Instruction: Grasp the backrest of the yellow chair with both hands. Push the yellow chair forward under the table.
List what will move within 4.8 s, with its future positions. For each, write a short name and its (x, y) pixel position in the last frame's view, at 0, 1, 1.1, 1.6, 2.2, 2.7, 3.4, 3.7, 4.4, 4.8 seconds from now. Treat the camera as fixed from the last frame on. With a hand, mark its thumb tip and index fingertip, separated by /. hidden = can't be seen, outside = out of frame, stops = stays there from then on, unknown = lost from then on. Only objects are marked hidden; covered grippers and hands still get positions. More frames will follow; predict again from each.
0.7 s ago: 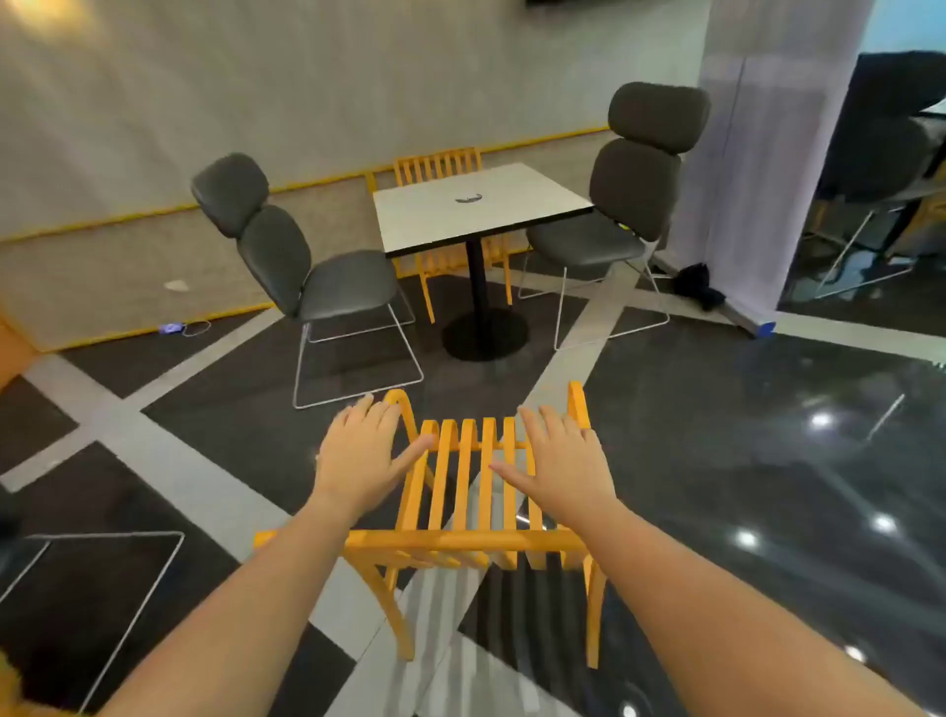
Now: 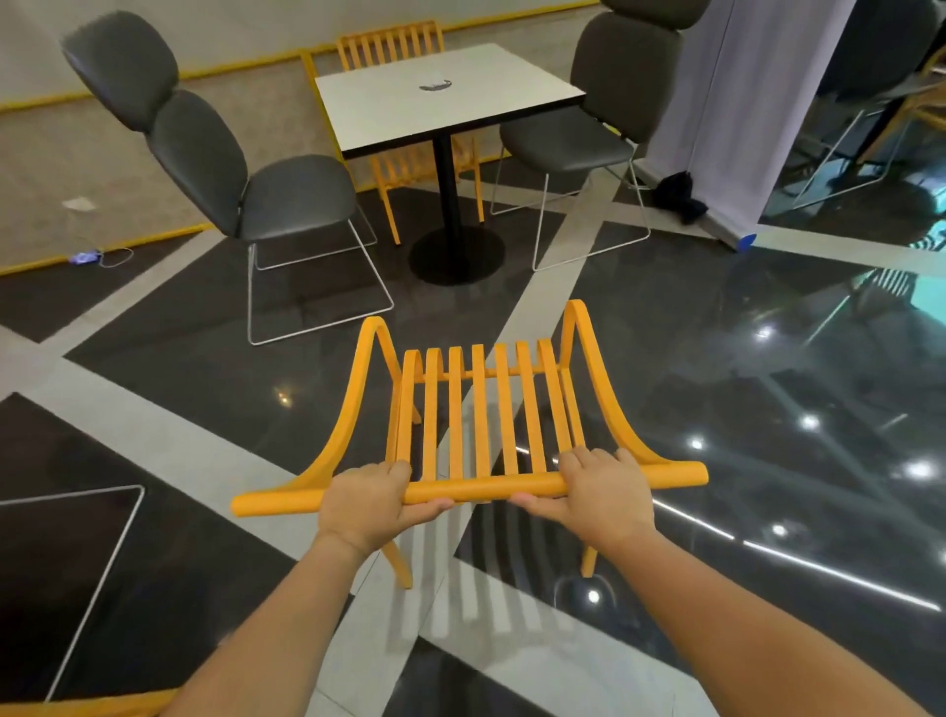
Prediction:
yellow slatted armchair: (479, 436) (486, 395) (491, 386) (518, 326) (551, 255) (551, 212) (550, 174) (548, 161) (536, 143) (532, 140)
left hand: (448, 489)/(393, 501) (465, 455)/(419, 455) (468, 443)/(423, 444) (496, 372)/(452, 382) (533, 291)/(491, 310) (547, 249)/(509, 266) (553, 203)/(519, 225) (553, 189)/(519, 212) (537, 167)/(507, 188) (532, 164)/(503, 186)
right hand: (515, 488)/(572, 489) (532, 446)/(580, 447) (533, 436)/(581, 437) (551, 370)/(594, 369) (576, 290)/(611, 293) (586, 238)/(615, 245) (584, 196)/(608, 203) (582, 182)/(605, 188) (566, 163)/(585, 168) (560, 159)/(581, 164)

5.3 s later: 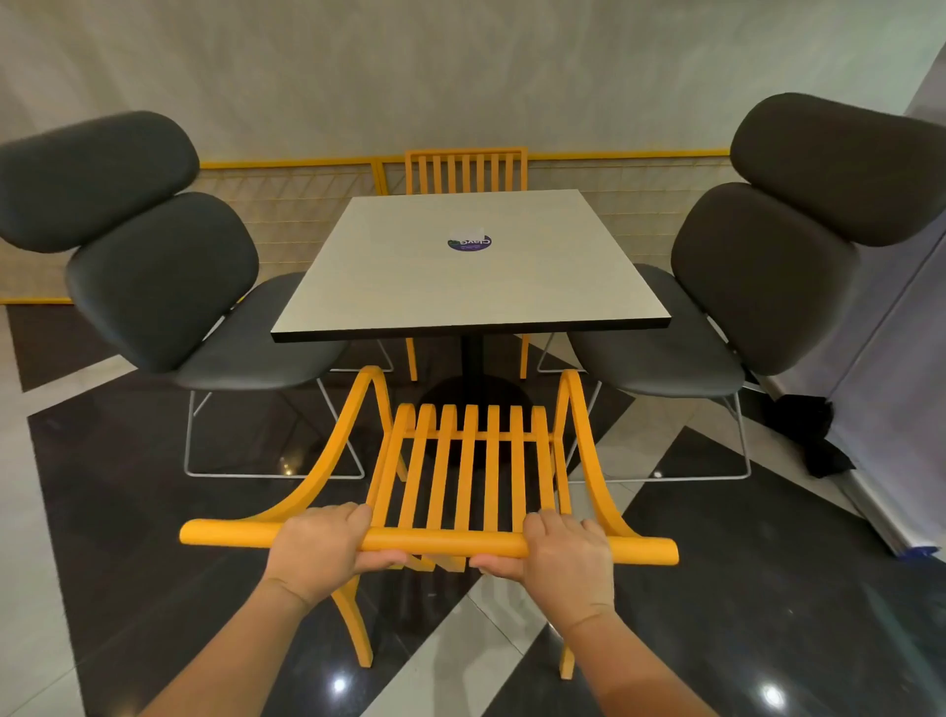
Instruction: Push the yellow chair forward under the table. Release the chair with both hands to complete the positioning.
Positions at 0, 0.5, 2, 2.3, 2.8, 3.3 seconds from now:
yellow slatted armchair: (464, 489) (477, 482) (477, 412) (474, 407) (472, 404) (471, 419)
left hand: (409, 541)/(352, 544) (457, 545)/(398, 550) (466, 459)/(416, 472) (449, 450)/(401, 461) (445, 444)/(398, 457) (444, 398)/(415, 334)
right hand: (480, 550)/(538, 550) (527, 537)/(582, 537) (527, 453)/(572, 458) (508, 449)/(555, 453) (501, 443)/(548, 450) (504, 389)/(551, 327)

